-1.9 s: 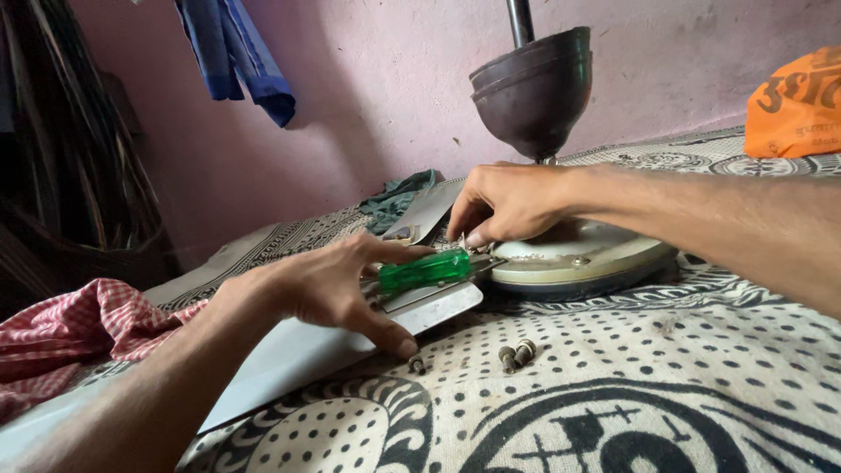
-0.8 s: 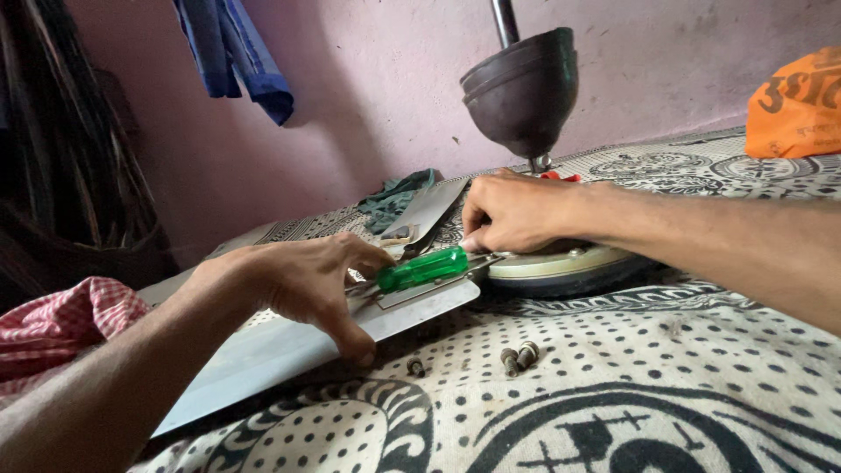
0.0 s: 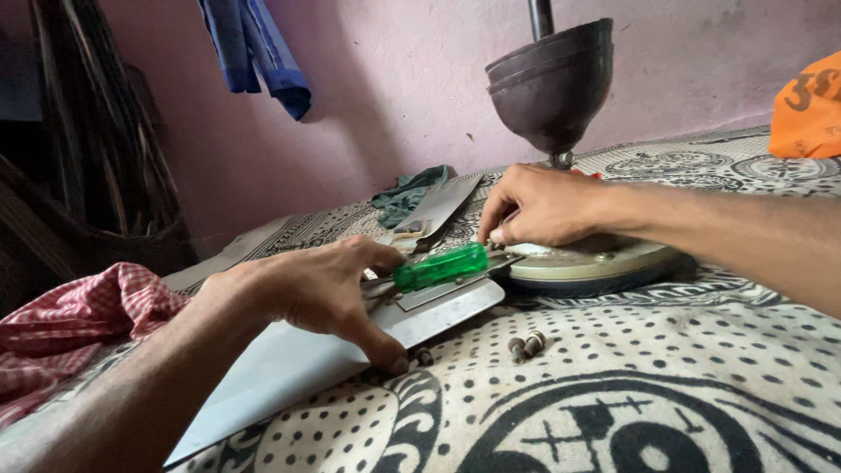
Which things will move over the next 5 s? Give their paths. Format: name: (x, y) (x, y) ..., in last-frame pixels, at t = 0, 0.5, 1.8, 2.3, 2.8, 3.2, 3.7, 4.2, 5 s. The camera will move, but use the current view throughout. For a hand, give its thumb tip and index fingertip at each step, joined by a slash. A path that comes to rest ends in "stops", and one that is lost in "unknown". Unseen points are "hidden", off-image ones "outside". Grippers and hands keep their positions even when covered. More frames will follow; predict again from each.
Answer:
green-handled screwdriver: (419, 275) (417, 276) (417, 276) (419, 277) (425, 278) (418, 277) (420, 275) (421, 277) (433, 240)
grey fan blade with metal bracket: (276, 367) (274, 368) (272, 366) (274, 367) (279, 367) (275, 363) (277, 360) (278, 364) (301, 342)
left hand: (399, 361)/(390, 272) (398, 364)/(388, 272) (396, 363)/(389, 269) (398, 365)/(390, 269) (394, 363)/(393, 269) (393, 365)/(392, 269) (400, 362)/(391, 268) (395, 365)/(395, 268) (409, 252)/(407, 253)
right hand: (496, 239)/(483, 239) (485, 241)/(480, 231) (481, 236)/(501, 236) (472, 224)/(524, 241) (487, 244)/(532, 249) (484, 242)/(508, 249) (490, 237)/(514, 235) (481, 243)/(509, 250) (495, 246)/(468, 212)

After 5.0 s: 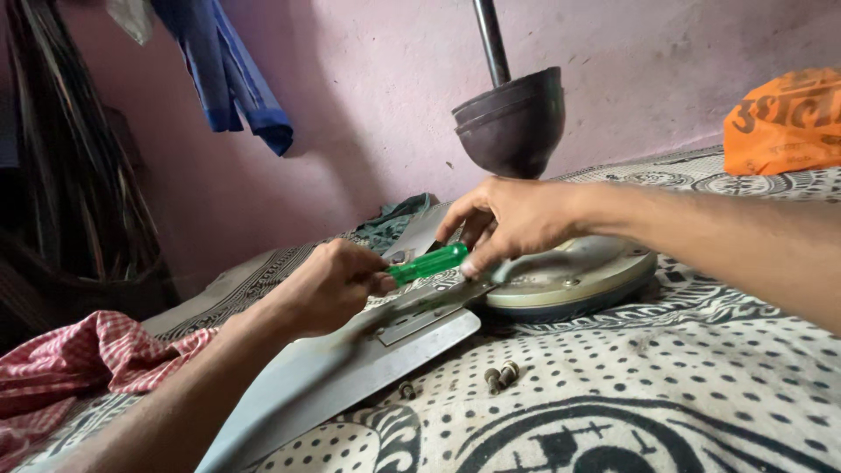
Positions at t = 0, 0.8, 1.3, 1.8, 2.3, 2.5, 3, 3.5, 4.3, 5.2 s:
green-handled screwdriver: (413, 271) (441, 220) (474, 160) (469, 181) (462, 184) (461, 184) (449, 186) stops
grey fan blade with metal bracket: (280, 380) (280, 380) (293, 381) (296, 383) (297, 382) (306, 381) stops
left hand: (390, 284)/(389, 284) (424, 253)/(423, 261) (420, 289)/(413, 287) (422, 298)/(420, 293) (422, 299)/(421, 294) (421, 301)/(421, 296) (426, 357)/(414, 294) (413, 372)/(412, 295) (415, 378)/(413, 306) (413, 376)/(412, 298)
right hand: (470, 274)/(445, 241) (443, 212)/(453, 213) (452, 135)/(461, 137) (447, 164)/(459, 174) (445, 169)/(454, 177) (434, 166)/(432, 89) (426, 172)/(423, 129) (420, 165)/(416, 128) (422, 180)/(427, 134) (416, 184)/(407, 124)

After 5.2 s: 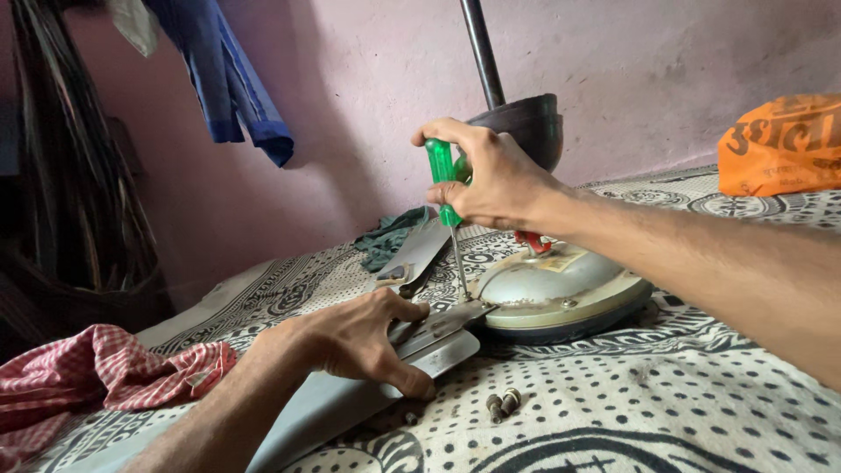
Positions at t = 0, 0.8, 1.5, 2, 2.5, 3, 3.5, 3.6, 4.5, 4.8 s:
right hand: (420, 199)/(412, 139) (428, 187)/(421, 144) (427, 185)/(435, 140) (424, 188)/(416, 141) (409, 205)/(427, 151) (423, 183)/(417, 140) (426, 175)/(406, 144) (415, 178)/(401, 143) (418, 177)/(409, 140) (421, 191)/(441, 142)

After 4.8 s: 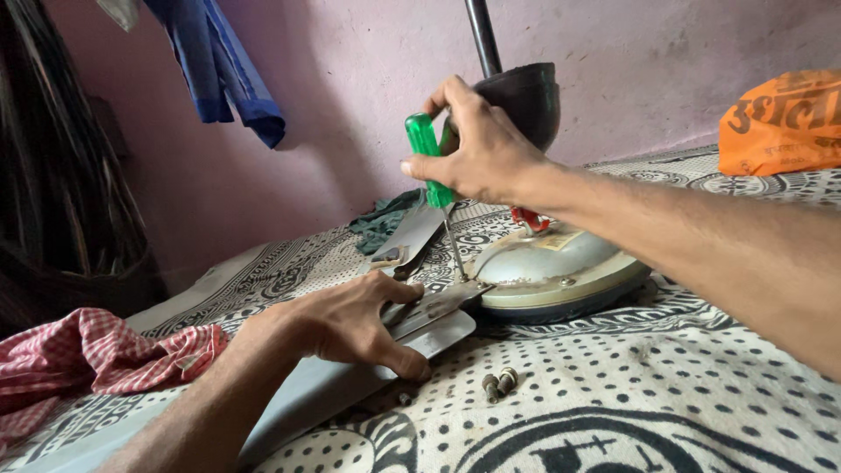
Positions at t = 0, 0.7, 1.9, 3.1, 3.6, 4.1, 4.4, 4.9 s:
right hand: (416, 169)/(436, 118) (412, 170)/(424, 123) (412, 158)/(404, 105) (408, 149)/(400, 110) (397, 155)/(401, 108) (409, 150)/(394, 119) (405, 160)/(421, 122) (422, 149)/(405, 112)

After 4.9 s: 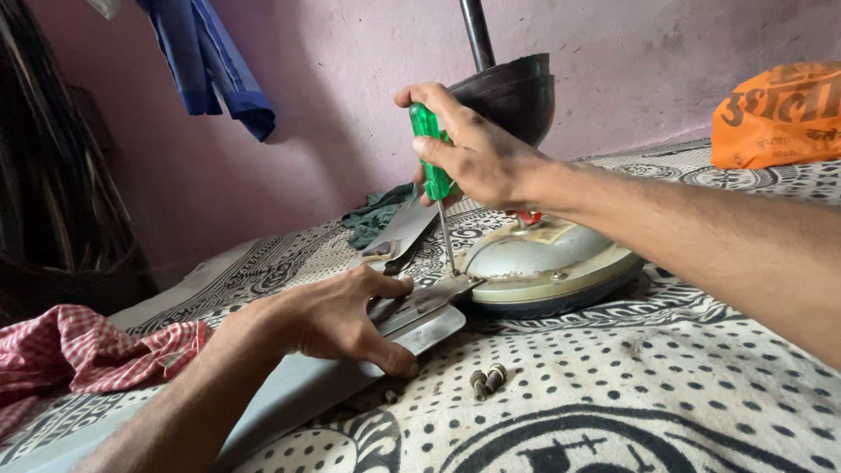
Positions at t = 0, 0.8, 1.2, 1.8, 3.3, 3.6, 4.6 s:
right hand: (417, 143)/(399, 104) (405, 161)/(411, 116) (401, 152)/(394, 63) (412, 155)/(422, 109) (413, 148)/(398, 107) (434, 161)/(394, 114) (407, 169)/(400, 97)

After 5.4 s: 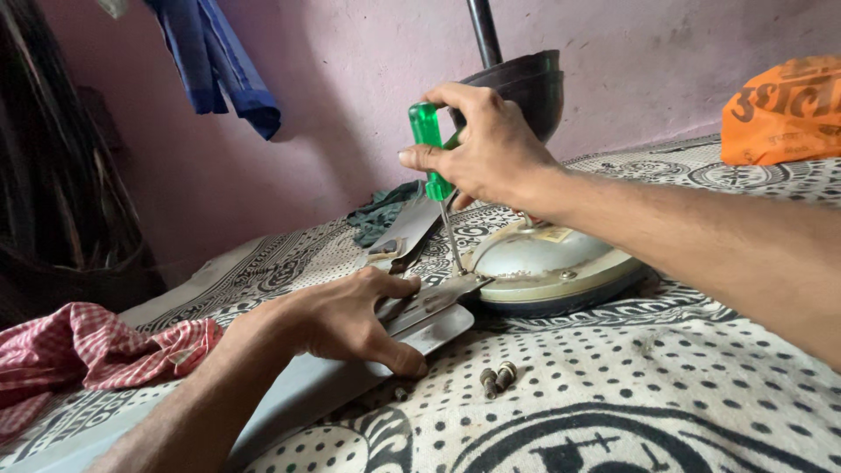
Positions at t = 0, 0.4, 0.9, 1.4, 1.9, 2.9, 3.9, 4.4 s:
right hand: (409, 159)/(424, 107) (414, 140)/(394, 115) (405, 145)/(398, 110) (414, 144)/(417, 117) (407, 145)/(416, 110) (442, 159)/(398, 118) (430, 147)/(404, 110) (461, 170)/(405, 111)

